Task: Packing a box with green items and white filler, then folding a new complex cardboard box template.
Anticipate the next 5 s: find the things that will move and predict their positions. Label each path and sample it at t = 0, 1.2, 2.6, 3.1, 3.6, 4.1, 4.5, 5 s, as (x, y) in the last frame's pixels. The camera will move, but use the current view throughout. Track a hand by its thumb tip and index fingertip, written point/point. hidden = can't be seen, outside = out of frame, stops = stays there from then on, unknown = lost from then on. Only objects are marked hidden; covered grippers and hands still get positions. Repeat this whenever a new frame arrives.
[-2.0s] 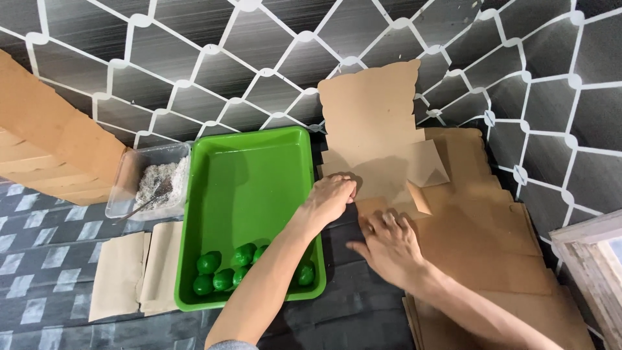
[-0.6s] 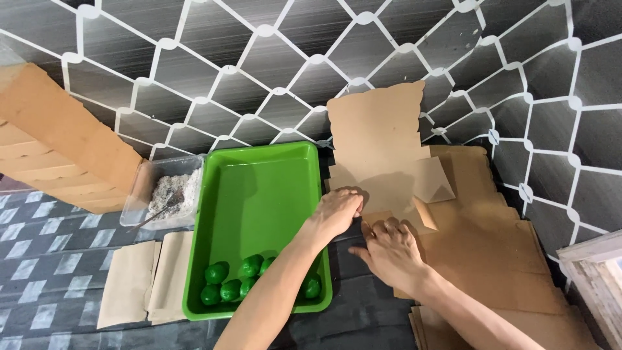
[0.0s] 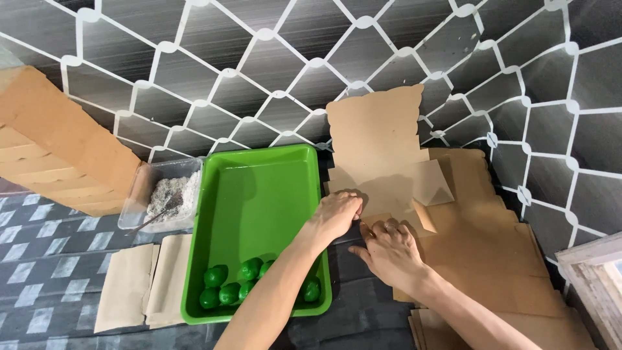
left hand: (362, 214)/(354, 215) (358, 212)/(353, 214) (370, 263)/(367, 263) (387, 267)/(395, 228) (385, 263)/(386, 231) (391, 247)/(377, 232) (383, 227)/(375, 231) (376, 214)/(372, 211)
right hand: (353, 247)/(364, 226) (353, 244)/(364, 220) (442, 219)/(424, 209) (453, 215)/(429, 212) (405, 245)/(406, 224) (422, 243)/(412, 222) (422, 219)/(415, 213) (424, 209)/(421, 201)

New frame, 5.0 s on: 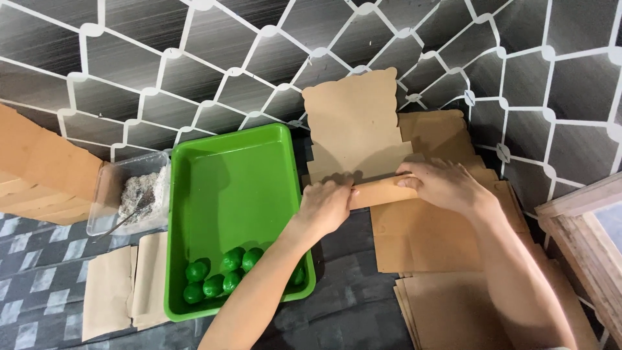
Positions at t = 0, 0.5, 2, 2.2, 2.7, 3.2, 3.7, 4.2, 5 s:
left hand: (354, 192)/(350, 188) (355, 198)/(353, 184) (346, 201)/(341, 199) (350, 200)/(344, 201) (346, 196)/(342, 200) (344, 198)/(342, 203) (345, 199)/(340, 203) (350, 200)/(342, 200) (348, 203)/(340, 197)
right hand: (402, 181)/(399, 173) (388, 204)/(392, 196) (345, 210)/(351, 207) (369, 212)/(379, 203) (346, 208)/(351, 203) (389, 208)/(397, 201) (363, 206)/(376, 203) (348, 201)/(348, 204) (353, 204)/(357, 205)

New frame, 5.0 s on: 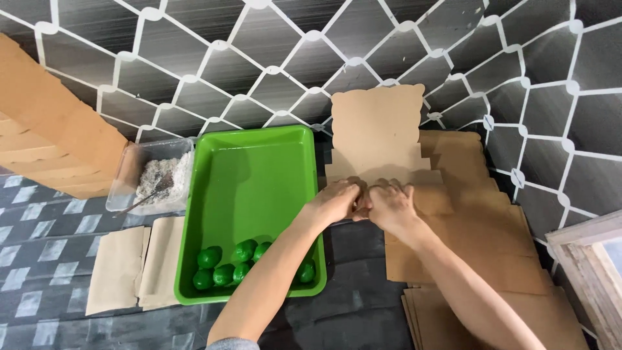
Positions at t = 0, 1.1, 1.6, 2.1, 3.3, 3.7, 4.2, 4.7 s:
right hand: (368, 212)/(371, 213) (406, 215)/(418, 212) (374, 213)/(376, 212) (374, 212)/(381, 212) (412, 218)/(423, 217) (360, 208)/(367, 208) (401, 214)/(418, 211) (374, 215)/(390, 217)

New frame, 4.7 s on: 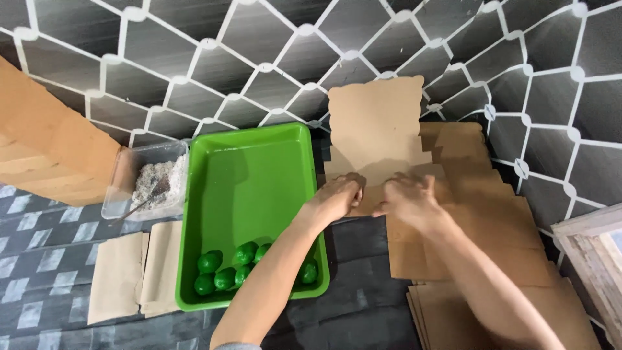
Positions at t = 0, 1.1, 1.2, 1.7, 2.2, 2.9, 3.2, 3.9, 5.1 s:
right hand: (376, 210)/(393, 212) (413, 212)/(423, 204) (382, 217)/(397, 207) (410, 210)/(430, 212) (363, 207)/(371, 203) (356, 212)/(365, 202) (396, 212)/(418, 208) (373, 210)/(380, 203) (411, 213)/(423, 197)

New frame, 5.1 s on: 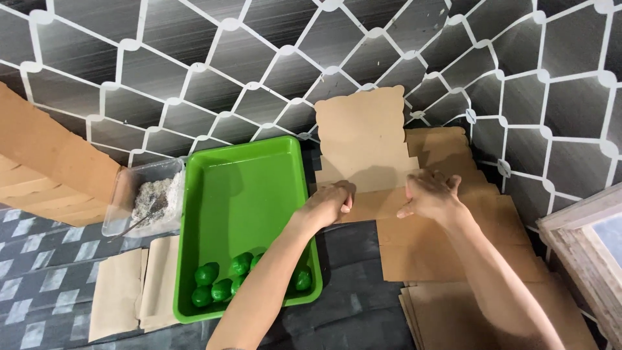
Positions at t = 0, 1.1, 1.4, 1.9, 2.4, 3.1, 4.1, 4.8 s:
left hand: (349, 211)/(347, 211) (355, 172)/(352, 174) (359, 199)/(356, 190) (389, 253)/(385, 200) (378, 252)/(383, 202) (380, 249)/(382, 204) stops
right hand: (400, 216)/(411, 200) (401, 213)/(399, 192) (421, 232)/(415, 217) (415, 257)/(409, 235) (433, 208)/(431, 183) (421, 222)/(413, 178) (401, 220)/(398, 196) (396, 178)/(400, 146)

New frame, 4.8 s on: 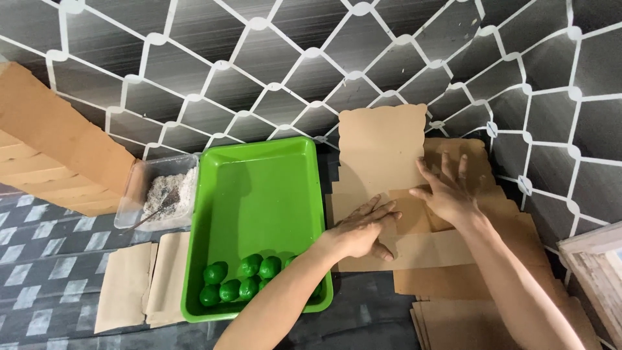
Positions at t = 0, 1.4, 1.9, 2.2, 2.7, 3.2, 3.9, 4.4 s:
right hand: (411, 188)/(417, 156) (412, 194)/(426, 157) (416, 218)/(432, 170) (412, 194)/(436, 155) (415, 194)/(430, 159) (413, 210)/(434, 168) (409, 195)/(427, 160) (412, 199)/(433, 160)

